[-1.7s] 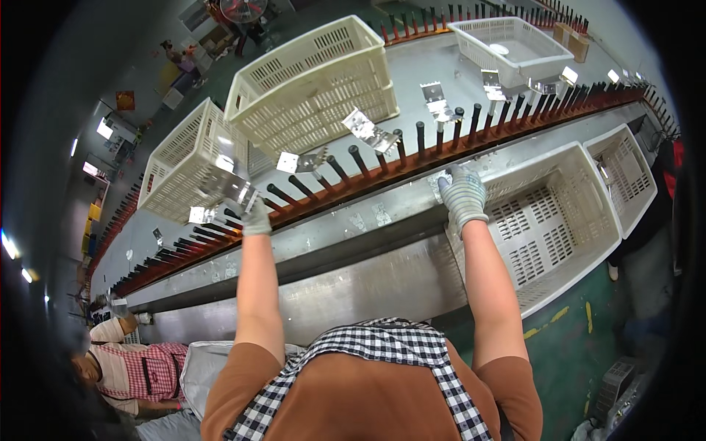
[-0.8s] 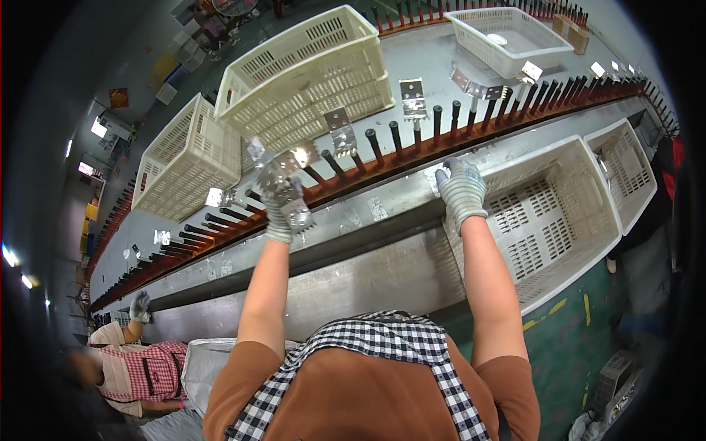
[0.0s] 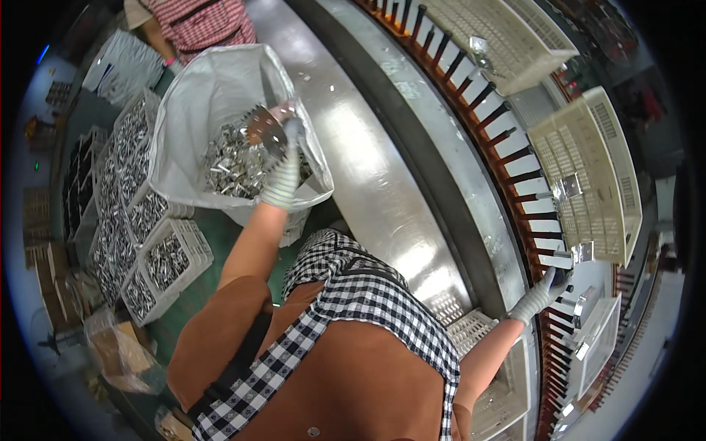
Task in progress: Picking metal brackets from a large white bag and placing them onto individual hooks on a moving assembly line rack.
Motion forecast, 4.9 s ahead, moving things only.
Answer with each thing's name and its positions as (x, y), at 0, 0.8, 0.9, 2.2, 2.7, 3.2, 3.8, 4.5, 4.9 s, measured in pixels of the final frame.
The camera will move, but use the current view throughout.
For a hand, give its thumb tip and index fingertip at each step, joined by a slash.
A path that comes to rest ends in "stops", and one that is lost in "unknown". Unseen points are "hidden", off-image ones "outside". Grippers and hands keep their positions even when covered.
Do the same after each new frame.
bunch of metal brackets: (574, 256) (445, 82) (351, 68) hidden hidden hidden hidden hidden hidden
bunch of metal brackets: hidden hidden hidden hidden (577, 256) (559, 383) (568, 380) (537, 391) (548, 376)
left hand: (299, 126)/(300, 121) (328, 184)/(338, 179) (346, 197)/(357, 190) (532, 392)/(533, 385) (566, 268)/(576, 260) (554, 388)/(563, 385) (564, 387)/(571, 385) (526, 396)/(529, 396) (538, 381)/(544, 379)
right hand: (554, 268)/(567, 271) (464, 126)/(492, 97) (426, 131)/(449, 93) (499, 431)/(517, 420) (527, 394)/(536, 397) (526, 395)/(531, 395) (524, 396)/(528, 394) (528, 394)/(531, 390) (522, 397)/(526, 395)

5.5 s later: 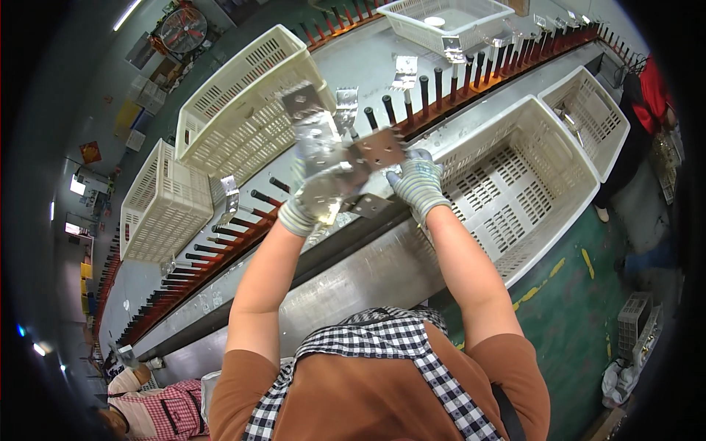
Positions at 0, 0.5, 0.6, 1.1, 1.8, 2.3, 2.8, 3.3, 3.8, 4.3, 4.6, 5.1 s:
bunch of metal brackets: (340, 158) (358, 200) (313, 226) (233, 397) hidden hidden hidden hidden hidden hidden hidden hidden
bunch of metal brackets: hidden hidden hidden (314, 135) (381, 133) (344, 100) (196, 324) hidden hidden hidden hidden hidden
bunch of metal brackets: hidden hidden hidden hidden hidden hidden hidden hidden hidden hidden (290, 128) (240, 110)
left hand: (357, 177)/(355, 162) (366, 216)/(367, 199) (328, 241)/(323, 226) (234, 388)/(236, 385) (259, 375)/(259, 375) (268, 370)/(266, 366) (301, 355)/(299, 352) (301, 354)/(299, 349) (295, 285)/(291, 273) (326, 163)/(315, 152) (297, 152)/(299, 136) (263, 109)/(262, 111)
right hand: (392, 173)/(398, 159) (389, 178)/(398, 161) (393, 174)/(403, 154) (326, 165)/(329, 148) (354, 134)/(364, 122) (340, 130)/(337, 113) (217, 347)/(206, 329) (307, 305)/(292, 288) (439, 173)/(446, 144) (446, 154)/(448, 139) (454, 147)/(455, 130) (487, 124)/(484, 123)

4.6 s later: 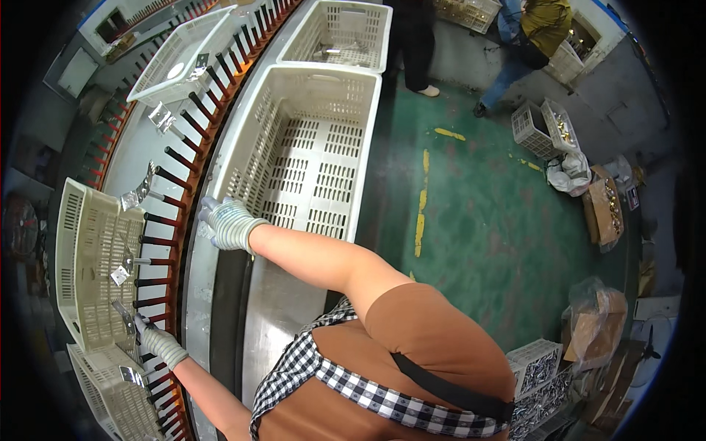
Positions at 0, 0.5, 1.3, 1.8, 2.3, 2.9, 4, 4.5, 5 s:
bunch of metal brackets: (126, 318) (97, 360) (153, 244) (164, 236) (184, 206) (157, 198) (183, 150) (224, 264) (313, 435)
left hand: (146, 328)/(135, 316) (103, 346)/(103, 342) (172, 235)/(166, 230) (181, 230)/(177, 223) (195, 205)/(191, 201) (193, 193)/(180, 188) (196, 162)/(192, 158) (218, 245)/(214, 240) (290, 426)/(294, 418)
right hand: (215, 237)/(205, 217) (221, 190)/(222, 185) (244, 177)/(234, 155) (243, 172)/(234, 151) (242, 171)/(234, 149) (245, 163)/(237, 141) (240, 157)/(235, 137) (252, 138)/(245, 115) (253, 114)/(250, 98)

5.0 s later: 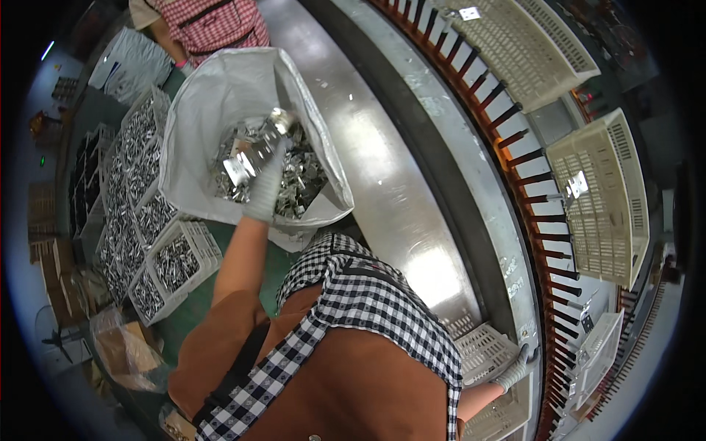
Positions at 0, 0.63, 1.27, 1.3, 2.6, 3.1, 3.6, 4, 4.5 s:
bunch of metal brackets: hidden hidden hidden hidden (544, 266) (566, 200) (531, 309) (549, 271) (552, 220)
left hand: (286, 141)/(289, 143) (322, 173)/(325, 168) (500, 267)/(498, 247) (507, 270)/(505, 249) (557, 253)/(557, 261) (577, 211)/(581, 209) (562, 296)/(553, 301) (547, 277)/(551, 266) (544, 244)/(552, 234)
right hand: (528, 346)/(538, 348) (525, 344)/(538, 342) (511, 338)/(526, 331) (511, 337)/(526, 331) (523, 333)/(530, 332) stops

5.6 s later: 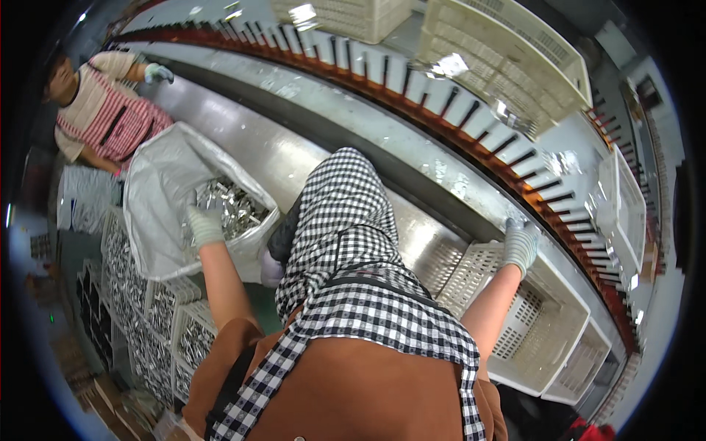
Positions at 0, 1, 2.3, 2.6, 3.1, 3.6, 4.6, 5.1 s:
bunch of metal brackets: hidden (441, 38) (495, 143) (508, 152) (473, 75) (214, 168) hidden hidden
bunch of metal brackets: hidden hidden hidden hidden hidden hidden (471, 87) (408, 36)
left hand: (194, 187)/(203, 186) (453, 61)/(443, 49) (500, 164)/(510, 148) (498, 166)/(501, 163) (466, 97)/(466, 84) (232, 155)/(229, 149) (462, 100)/(455, 77) (418, 41)/(409, 28)

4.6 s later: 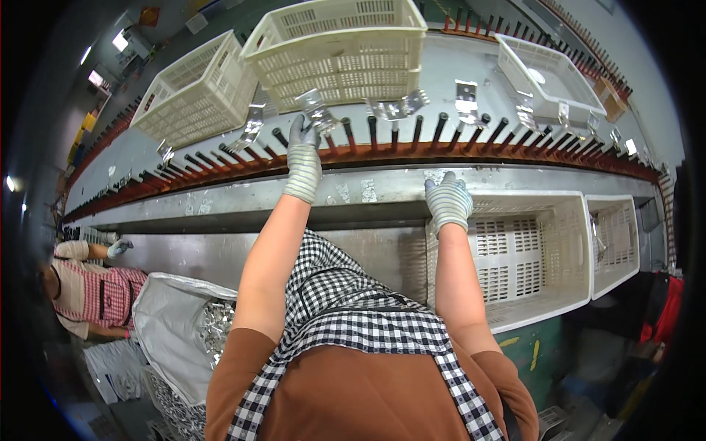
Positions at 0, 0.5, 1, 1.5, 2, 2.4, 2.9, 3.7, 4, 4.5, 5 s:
bunch of metal brackets: (317, 112) (249, 113) (342, 155) (280, 92) (411, 155) (359, 121) (206, 217) hidden hidden hidden hidden
bunch of metal brackets: hidden hidden hidden hidden hidden hidden hidden hidden hidden (263, 85) (376, 137)
left hand: (315, 128)/(302, 115) (257, 112)/(248, 107) (354, 152)/(348, 131) (286, 98)/(284, 89) (408, 156)/(407, 132) (348, 118)/(366, 113) (227, 211)/(214, 199) (200, 244)/(201, 235) (313, 149)/(310, 138) (284, 90)/(272, 82) (386, 150)/(392, 141)

